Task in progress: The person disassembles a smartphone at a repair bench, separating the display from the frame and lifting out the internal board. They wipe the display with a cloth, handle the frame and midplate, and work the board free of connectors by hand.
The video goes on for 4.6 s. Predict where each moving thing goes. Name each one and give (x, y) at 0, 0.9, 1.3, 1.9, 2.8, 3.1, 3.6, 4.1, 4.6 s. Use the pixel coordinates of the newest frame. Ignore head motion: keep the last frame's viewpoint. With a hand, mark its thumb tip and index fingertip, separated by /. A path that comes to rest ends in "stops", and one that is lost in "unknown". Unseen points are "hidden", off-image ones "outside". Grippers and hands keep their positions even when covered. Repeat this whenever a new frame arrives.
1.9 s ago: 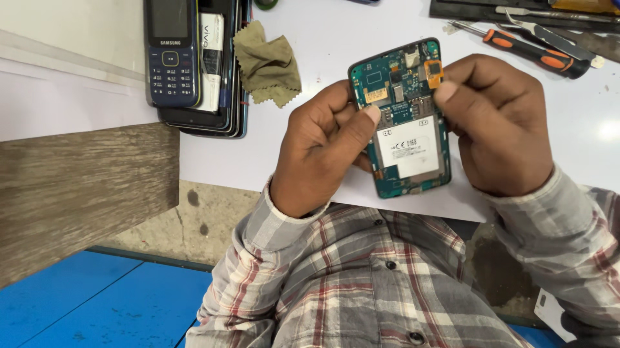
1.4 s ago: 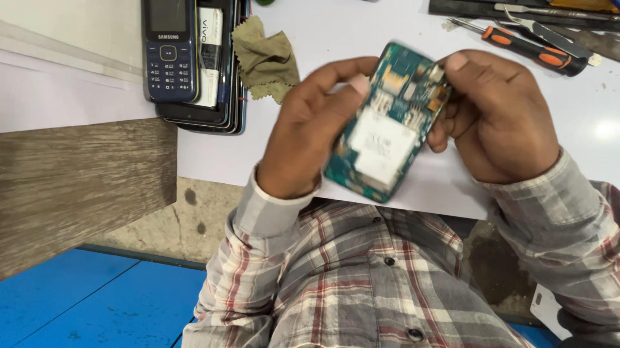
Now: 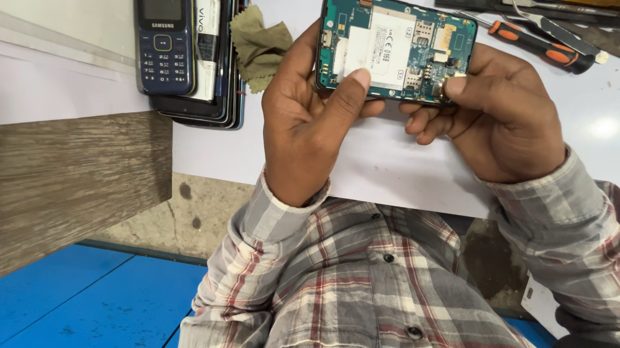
left hand: (359, 76)/(340, 26) (371, 88)/(344, 23) (365, 90)/(330, 12) (362, 86)/(330, 14) (332, 72)/(321, 22) (334, 76)/(319, 24) (334, 80)/(319, 33) (337, 85)/(312, 35) (341, 85)/(320, 38)
right hand: (458, 82)/(428, 75) (447, 89)/(426, 83) (443, 90)/(420, 76) (452, 89)/(430, 72) (471, 86)/(419, 67) (455, 89)/(422, 71) (456, 96)/(421, 73) (457, 103)/(421, 74) (443, 100)/(426, 75)

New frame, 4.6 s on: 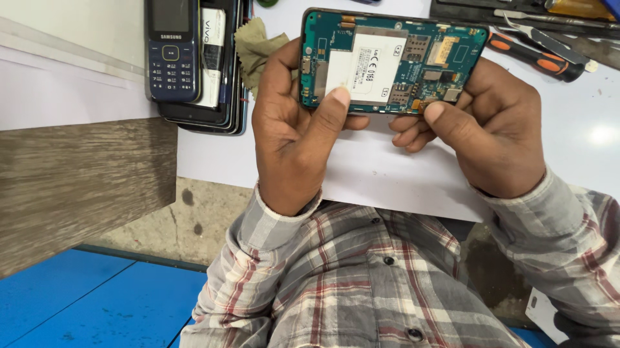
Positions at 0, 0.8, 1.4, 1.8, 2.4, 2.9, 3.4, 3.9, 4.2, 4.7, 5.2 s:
opened smartphone with green circuit board: (389, 63) (396, 67) (390, 88) (388, 92) (388, 92) (386, 94) (395, 87) (405, 74) (420, 60) (434, 64) (415, 90)
left hand: (338, 93)/(319, 49) (343, 100)/(338, 58) (331, 85)/(336, 73) (333, 80)/(336, 85) (334, 79)/(338, 72) (333, 82)/(335, 76) (307, 79)/(343, 54) (337, 106)/(354, 55) (354, 105)/(367, 61) (372, 122)/(384, 89) (382, 104)/(390, 82)
right hand: (436, 107)/(420, 83) (431, 107)/(421, 88) (425, 114)/(418, 91) (421, 117)/(416, 91) (422, 117)/(415, 94) (420, 116)/(415, 94) (447, 104)/(429, 91) (470, 75)/(446, 75) (453, 82)/(429, 92) (448, 90)/(432, 84) (429, 108)/(412, 88)

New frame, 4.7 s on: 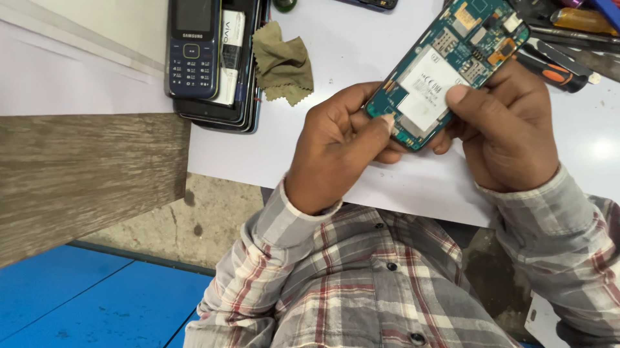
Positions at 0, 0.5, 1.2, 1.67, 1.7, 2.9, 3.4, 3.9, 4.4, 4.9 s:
opened smartphone with green circuit board: (448, 68) (429, 92) (422, 124) (418, 130) (418, 130) (407, 59) (398, 58) (394, 58) (386, 62) (360, 83)
left hand: (386, 121)/(398, 91) (397, 104)/(404, 84) (405, 108)/(410, 85) (404, 97)/(406, 95) (402, 96)/(405, 94) (388, 111)/(390, 69) (381, 109)/(381, 67) (361, 91)/(379, 72) (365, 113)/(371, 76) (350, 105)/(358, 91)
right hand: (460, 93)/(444, 87) (441, 110)/(425, 91) (471, 100)/(455, 105) (458, 111)/(449, 114) (458, 109)/(448, 113) (442, 104)/(421, 91) (434, 110)/(414, 87) (434, 106)/(407, 90) (426, 106)/(400, 94) (411, 119)/(386, 103)

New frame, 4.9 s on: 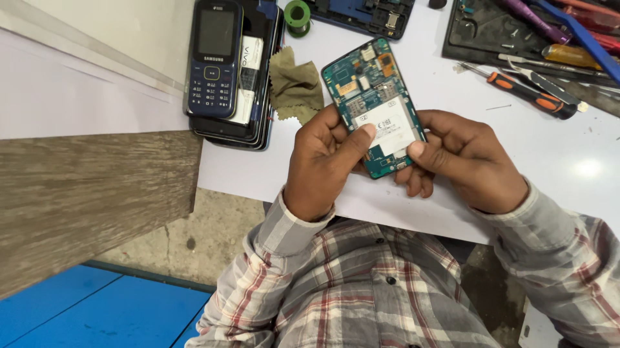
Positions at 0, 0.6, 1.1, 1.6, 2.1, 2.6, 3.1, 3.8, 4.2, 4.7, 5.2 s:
opened smartphone with green circuit board: (374, 108) (355, 106) (344, 106) (336, 119) (329, 122) (330, 122) (329, 123) (329, 124) (341, 120) (392, 120) (524, 58)
blue phone back cover: (356, 13) (356, 13) outside (422, 49) (409, 67) (398, 67) (386, 66) (384, 64) (388, 68) (401, 61) (411, 77)
black plastic phone midframe: (368, 15) (368, 15) outside (429, 53) (416, 71) (402, 70) (384, 66) (382, 64) (388, 68) (410, 65) (420, 81)
left hand: (365, 129)/(372, 116) (346, 124)/(351, 102) (335, 123)/(341, 102) (336, 131)/(338, 103) (333, 134)/(333, 105) (333, 134)/(332, 106) (331, 133)/(331, 107) (331, 136)/(332, 106) (337, 133)/(341, 107) (375, 140)/(370, 107) (373, 102)/(416, 34)
right hand: (421, 143)/(396, 126) (402, 58)/outside (384, 36)/outside (439, 94)/(480, 24) (424, 114)/(461, 50) (405, 114)/(425, 66) (384, 103)/(396, 94) (385, 106)/(390, 88) (402, 103)/(406, 81) (437, 139)/(431, 131) (560, 87)/(550, 89)

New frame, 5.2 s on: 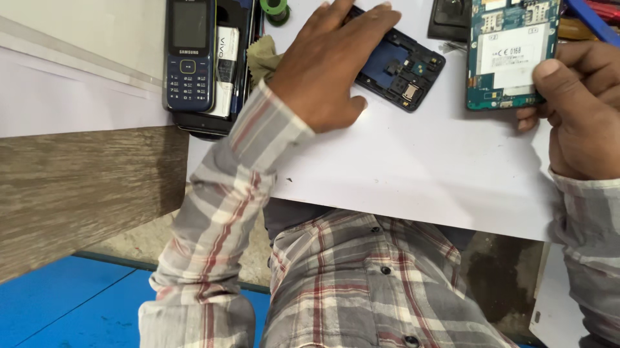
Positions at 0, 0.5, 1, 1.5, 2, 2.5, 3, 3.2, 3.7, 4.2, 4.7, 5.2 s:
opened smartphone with green circuit board: (512, 34) (524, 35) (517, 38) (476, 61) (438, 91) stops
blue phone back cover: (386, 60) (417, 27) (392, 28) (396, 28) (378, 21) (388, 26) (392, 11) outside outside outside outside outside
black plastic phone midframe: (395, 64) (419, 34) hidden hidden hidden hidden (385, 16) (386, 4) (378, 2) outside (366, 34) (332, 6)
left hand: (353, 89)/(390, 14) (387, 32)/(379, 26) (385, 64)/outside (390, 54)/outside outside outside outside outside outside outside outside outside
right hand: (545, 63)/(538, 65) (571, 60)/(556, 62) (564, 65)/(547, 65) (525, 88)/(518, 81) (485, 107)/(493, 93) (401, 83)/(434, 17) (414, 42)/(391, 5) (403, 42)/outside (400, 42)/outside (417, 39)/(402, 1) (415, 34)/(404, 5) outside

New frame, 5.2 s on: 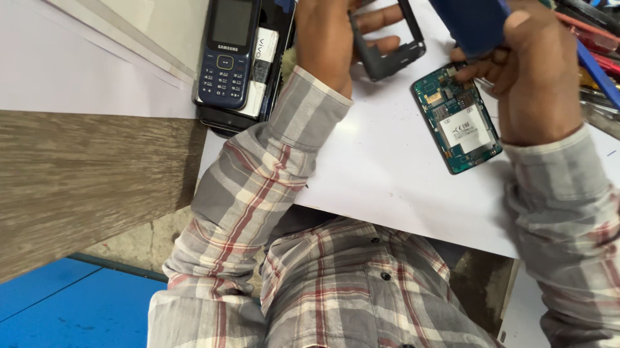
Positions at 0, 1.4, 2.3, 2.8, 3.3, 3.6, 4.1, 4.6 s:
opened smartphone with green circuit board: (456, 117) (456, 117) (456, 117) (456, 116) (461, 116) (464, 111) (431, 119) (373, 120)
blue phone back cover: (470, 15) hidden (487, 35) stops
black plastic phone midframe: (381, 24) (379, 26) (480, 51) (413, 89) (395, 128) (409, 134) (417, 158) (417, 158)
left hand: outside outside (422, 1)/(443, 6) (375, 73)/(380, 37) (373, 125)/(354, 92) (395, 128)/(361, 105) (395, 103)/(394, 94) (330, 116)/(339, 112)
right hand: (527, 28)/(482, 23) (567, 3)/(546, 13) (501, 84)/(480, 83) (478, 146)/(525, 90) (466, 155)/(518, 97) (470, 156)/(528, 93) (441, 167)/(491, 109) (460, 62)/(466, 43)

